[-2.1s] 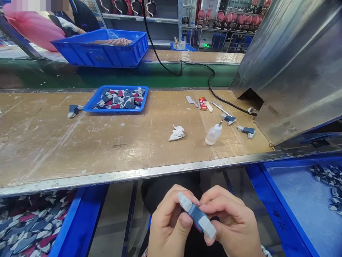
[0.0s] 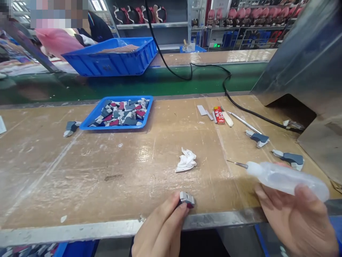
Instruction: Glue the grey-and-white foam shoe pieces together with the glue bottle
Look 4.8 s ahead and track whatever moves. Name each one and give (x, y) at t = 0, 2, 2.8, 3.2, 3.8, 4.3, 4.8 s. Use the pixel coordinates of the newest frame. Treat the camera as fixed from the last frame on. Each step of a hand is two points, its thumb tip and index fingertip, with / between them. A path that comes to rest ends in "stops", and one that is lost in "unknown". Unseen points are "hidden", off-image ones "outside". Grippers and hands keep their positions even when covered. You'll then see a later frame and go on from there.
translucent glue bottle with needle tip: (286, 180) (257, 231) (266, 224) (261, 218) (250, 220) outside (250, 181)
grey-and-white foam shoe piece: (185, 200) (186, 209) (192, 207) (190, 205) (189, 203) (189, 204) (190, 219)
left hand: (178, 207)/(184, 208) (185, 222)/(195, 230) (188, 214)/(192, 218) (186, 211)/(190, 216) (183, 205)/(187, 213) (183, 205)/(188, 212) (193, 233)/(189, 215)
right hand: (297, 182)/(278, 169) (264, 234)/(261, 211) (236, 217)/(256, 206) (223, 215)/(244, 205) (217, 214)/(235, 201) (216, 245)/(237, 230) (254, 177)/(252, 170)

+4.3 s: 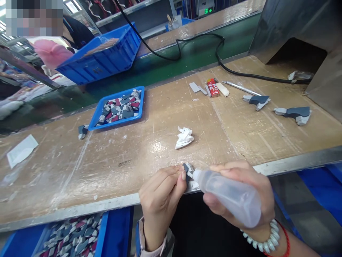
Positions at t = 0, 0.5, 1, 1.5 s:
translucent glue bottle with needle tip: (229, 195) (237, 139) (224, 156) (224, 156)
grey-and-white foam shoe piece: (188, 172) (189, 182) outside hidden
left hand: (183, 174)/(187, 178) (193, 192)/(188, 179) outside unknown
right hand: (204, 193)/(219, 178) (241, 134)/(244, 131) (266, 225)/(227, 178) unknown

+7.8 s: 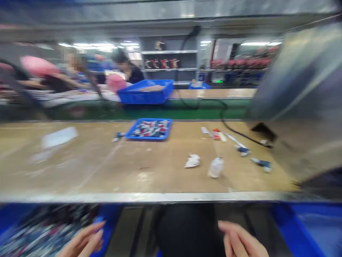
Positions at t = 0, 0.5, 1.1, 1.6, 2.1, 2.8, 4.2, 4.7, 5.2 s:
translucent glue bottle with needle tip: (216, 168) (216, 168) (216, 168) (216, 168) (216, 168) (225, 165) (225, 183) hidden hidden
grey-and-white foam shoe piece: (262, 165) (258, 162) outside outside (192, 203) (195, 186) (200, 208) (199, 208) (193, 199)

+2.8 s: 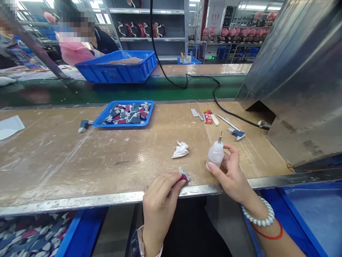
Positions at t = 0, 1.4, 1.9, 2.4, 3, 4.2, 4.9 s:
translucent glue bottle with needle tip: (215, 155) (216, 179) hidden hidden (224, 170) (217, 169) (217, 171)
grey-and-white foam shoe piece: (183, 176) (188, 198) (187, 198) (181, 190) (180, 184) (171, 177) (172, 177)
left hand: (181, 181)/(184, 179) (177, 186)/(182, 190) (177, 186)/(183, 189) (175, 186)/(180, 187) (184, 180)/(186, 183) (177, 176)/(182, 182) (178, 176)/(181, 180)
right hand: (210, 164)/(217, 147) (212, 182)/(209, 176) unknown

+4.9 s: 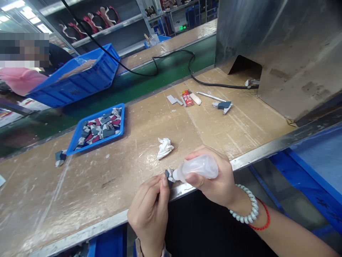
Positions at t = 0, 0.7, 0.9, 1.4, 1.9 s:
translucent glue bottle with needle tip: (197, 169) (202, 168) (201, 168) (213, 145) (207, 135)
grey-and-white foam shoe piece: (169, 177) (169, 178) (169, 178) (174, 187) outside
left hand: (165, 181)/(169, 185) (164, 182)/(169, 184) (164, 182)/(169, 184) (174, 197)/(172, 188) outside/(179, 254)
right hand: (181, 177)/(187, 163) (182, 176)/(186, 163) (184, 178)/(188, 164) (208, 147)/(213, 144) (191, 158)/(193, 136)

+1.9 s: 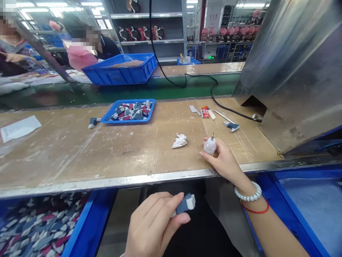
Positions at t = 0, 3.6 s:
translucent glue bottle with needle tip: (209, 147) (199, 146)

